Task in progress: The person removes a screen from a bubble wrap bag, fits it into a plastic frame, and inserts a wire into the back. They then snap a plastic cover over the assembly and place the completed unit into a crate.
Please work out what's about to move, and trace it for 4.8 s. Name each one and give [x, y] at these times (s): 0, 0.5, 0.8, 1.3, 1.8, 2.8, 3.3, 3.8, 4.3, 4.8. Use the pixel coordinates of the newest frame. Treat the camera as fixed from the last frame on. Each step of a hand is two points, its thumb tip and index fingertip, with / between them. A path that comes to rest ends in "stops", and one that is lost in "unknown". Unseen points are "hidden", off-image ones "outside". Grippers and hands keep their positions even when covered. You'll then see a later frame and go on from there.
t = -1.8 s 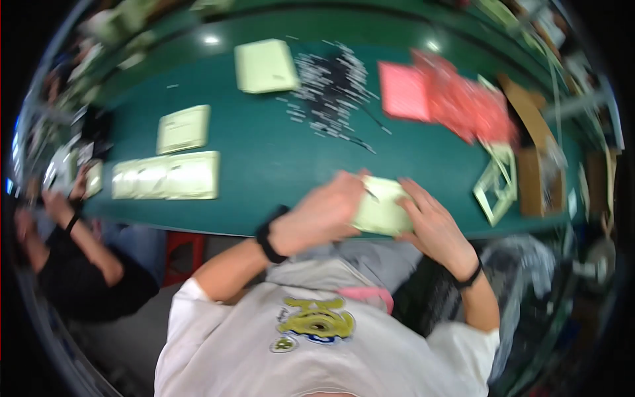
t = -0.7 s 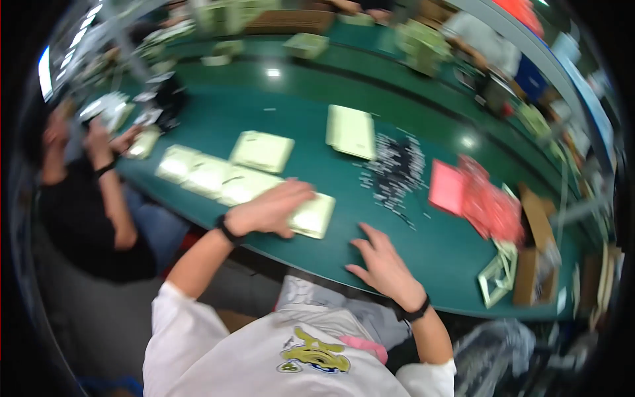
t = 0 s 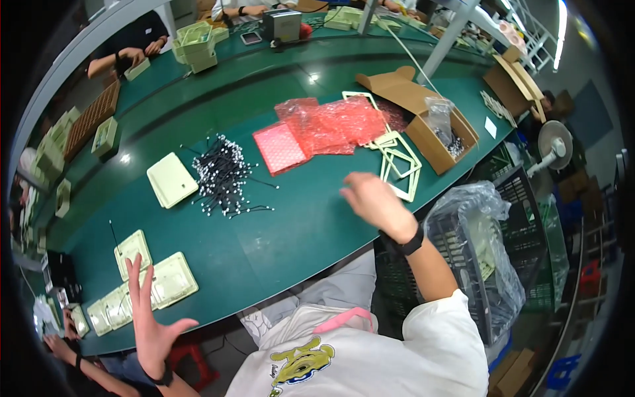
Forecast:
pale green plastic frame: [395, 152] [397, 154] [340, 197] [250, 267] [240, 272] stops
pale green plastic frame: [399, 176] [399, 176] [399, 176] [399, 176] [410, 183] [309, 238] stops
red bubble wrap bag: [281, 148] [281, 148] [281, 148] [281, 148] [281, 148] [283, 145] [285, 152] [283, 144] [302, 141] [308, 139]
left hand: [201, 321]/[160, 266] [293, 253]/[296, 241] [271, 268]/[262, 228] [239, 300]/[231, 257] [231, 303]/[219, 262] [260, 211]/[259, 196] [282, 138]/[263, 139] [277, 137]/[266, 142] [298, 147]/[274, 126] [287, 155]/[276, 140]
right hand: [349, 192]/[353, 182] [394, 167]/[398, 167] [350, 232]/[350, 228] [361, 216]/[361, 198] [375, 200]/[384, 194] [277, 164]/[303, 136] [276, 170]/[279, 145] [298, 145]/[300, 138] [309, 128]/[315, 128] [319, 128]/[325, 127]

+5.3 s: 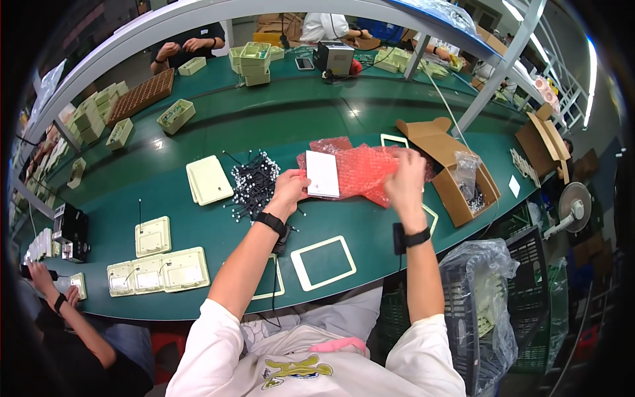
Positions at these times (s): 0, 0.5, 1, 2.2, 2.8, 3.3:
red bubble wrap bag: [355, 174] [352, 169] [359, 181] [384, 185] [298, 150] outside
white screen panel: [322, 174] [342, 169] [399, 154] [434, 231] [424, 293] [271, 361]
left hand: [313, 182]/[309, 173] [317, 165]/[323, 163] [333, 176]/[339, 170] [380, 190]/[396, 178] [216, 195]/[217, 151] outside
right hand: [387, 169]/[397, 158] [340, 180]/[340, 166] [404, 171]/[400, 158] [440, 240]/[440, 224] [418, 281]/[414, 282] [275, 367]/[273, 356]

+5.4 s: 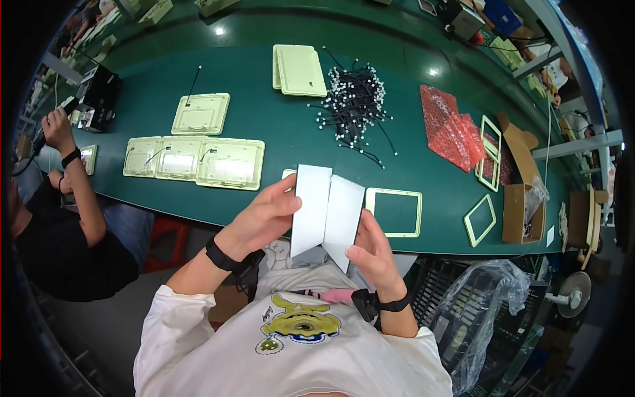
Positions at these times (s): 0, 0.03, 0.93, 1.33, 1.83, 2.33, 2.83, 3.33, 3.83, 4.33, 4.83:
pale green plastic frame: [290, 179] [290, 179] [290, 179] [290, 179] [322, 198] [326, 197] stops
white screen panel: [311, 209] [310, 208] [305, 186] [310, 203] [313, 200] [319, 199] [326, 198] stops
white screen panel: [343, 220] [344, 221] [424, 220] [396, 216] [390, 214] stops
left hand: [304, 205]/[318, 174] [301, 201]/[318, 173] [271, 155]/[324, 157] [306, 231]/[328, 195] [308, 229]/[331, 198] [313, 230]/[338, 198] [318, 231]/[345, 199] [322, 228]/[345, 199] [292, 227]/[292, 206] [304, 237]/[306, 213] [291, 205]/[296, 184]
right hand: [344, 252]/[344, 203] [347, 252]/[345, 203] [424, 263]/[426, 209] [408, 240]/[394, 209] [402, 240]/[389, 208] [399, 240]/[384, 209] [355, 234]/[364, 200] [351, 234]/[363, 208] stops

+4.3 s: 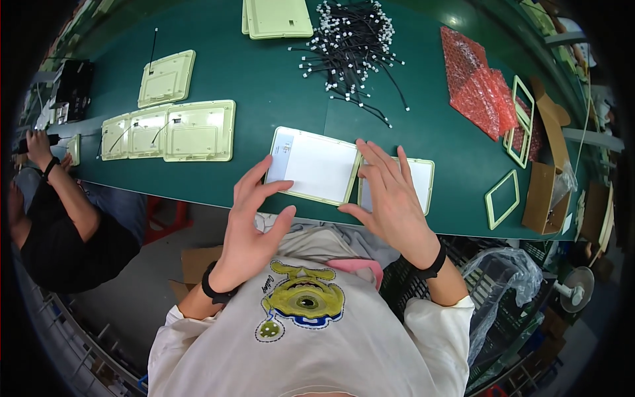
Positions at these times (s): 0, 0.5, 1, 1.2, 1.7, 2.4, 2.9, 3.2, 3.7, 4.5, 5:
black wire with white connectors: hidden hidden hidden hidden [372, 111] [370, 111] [397, 133] [427, 136] [447, 166] [407, 178] [398, 189]
black wire with white connectors: hidden hidden hidden hidden hidden hidden hidden [375, 103] [347, 94] [269, 148] [284, 144]
left hand: [289, 214]/[288, 187] [272, 176]/[276, 150] [271, 173]/[276, 152] [271, 176]/[277, 154] [294, 195]/[288, 165] [318, 136]/[317, 129] [370, 114]/[376, 108] [377, 122]/[376, 117] [384, 79]/[384, 75] [284, 146]/[282, 143] [285, 144]/[281, 142]
right hand: [348, 207]/[364, 178] [348, 207]/[364, 175] [347, 207]/[362, 173] [347, 208]/[356, 168] [350, 209]/[346, 168] [399, 126]/[405, 121] [419, 157]/[422, 156] [432, 173]/[430, 173] [424, 188]/[422, 188] [395, 173]/[392, 169] [394, 176]/[391, 173]

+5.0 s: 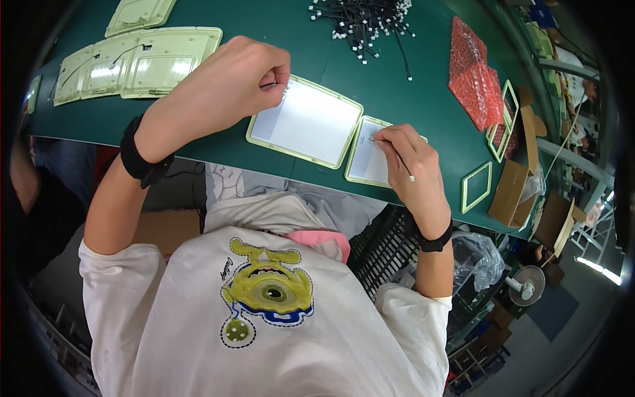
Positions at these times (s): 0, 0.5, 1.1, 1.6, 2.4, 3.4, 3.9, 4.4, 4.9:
black wire with white connectors: [396, 155] [383, 158] [374, 155] [371, 152] hidden [394, 155] stops
pale green plastic back cover: hidden hidden hidden hidden outside [395, 83] [293, 40] [280, 155] [290, 125]
left hand: [273, 86]/[270, 83] [269, 90]/[271, 84] [265, 81]/[271, 81] [268, 88]/[270, 86] [282, 99]/[278, 99] [322, 70]/[332, 51] [260, 104]/[275, 73] [269, 112]/[288, 101] [264, 106]/[284, 84]
right hand: [385, 143]/[383, 139] [387, 147]/[383, 138] [387, 150]/[380, 138] [383, 149]/[377, 136] outside [397, 21]/outside [322, 120]/[357, 12] [308, 201]/[303, 143] [305, 172]/[310, 111]

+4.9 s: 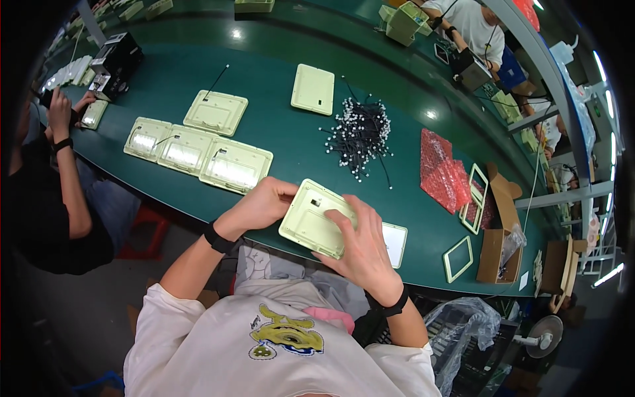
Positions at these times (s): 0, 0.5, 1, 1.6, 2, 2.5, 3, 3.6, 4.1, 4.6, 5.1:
assembled pale green unit: [236, 165] [236, 165] [236, 165] [236, 165] [236, 165] [229, 170] [217, 165] [195, 158] stops
assembled pale green unit: [186, 150] [186, 150] [186, 150] [186, 150] [164, 143] stops
assembled pale green unit: [147, 139] [147, 139] [147, 139] [147, 139] [135, 134] [91, 129] stops
white screen panel: [390, 244] [390, 244] [390, 244] [390, 244] [390, 244] [390, 244] [390, 244] [390, 244] [390, 244] [381, 241] [373, 239]
black wire with white connectors: [378, 236] [378, 236] [378, 236] [378, 236] [378, 236] [378, 236] [378, 236] [378, 236] [383, 239] [387, 241] [391, 244]
black wire with white connectors: hidden [307, 215] [312, 229] [282, 194] [255, 192] [272, 198] [257, 193] [228, 183] stops
pale green plastic back cover: [319, 219] [318, 222] [319, 224] [291, 187] [261, 187] [278, 191] [266, 189] [246, 181] stops
pale green plastic back cover: [313, 89] [313, 89] [313, 89] [313, 89] [313, 89] [313, 89] [313, 89] [313, 89] [317, 81] [437, 146] [418, 246]
left hand: [299, 209]/[312, 195] [288, 237]/[303, 202] [287, 241]/[303, 205] [265, 226]/[265, 184] [228, 202]/[207, 160] [222, 198]/[207, 168] [217, 195]/[196, 159] [192, 217]/[192, 218] [329, 243]/[335, 221] [376, 242]/[384, 226] [379, 242]/[387, 238]
right hand: [324, 253]/[329, 212] [325, 253]/[326, 214] [334, 255]/[328, 216] [308, 225]/[296, 182] [281, 221]/[267, 179] [296, 227]/[283, 181] [286, 225]/[272, 179] [264, 187]/[267, 145] [310, 95]/[313, 89] [471, 168]/[467, 156] [391, 278]/[394, 254]

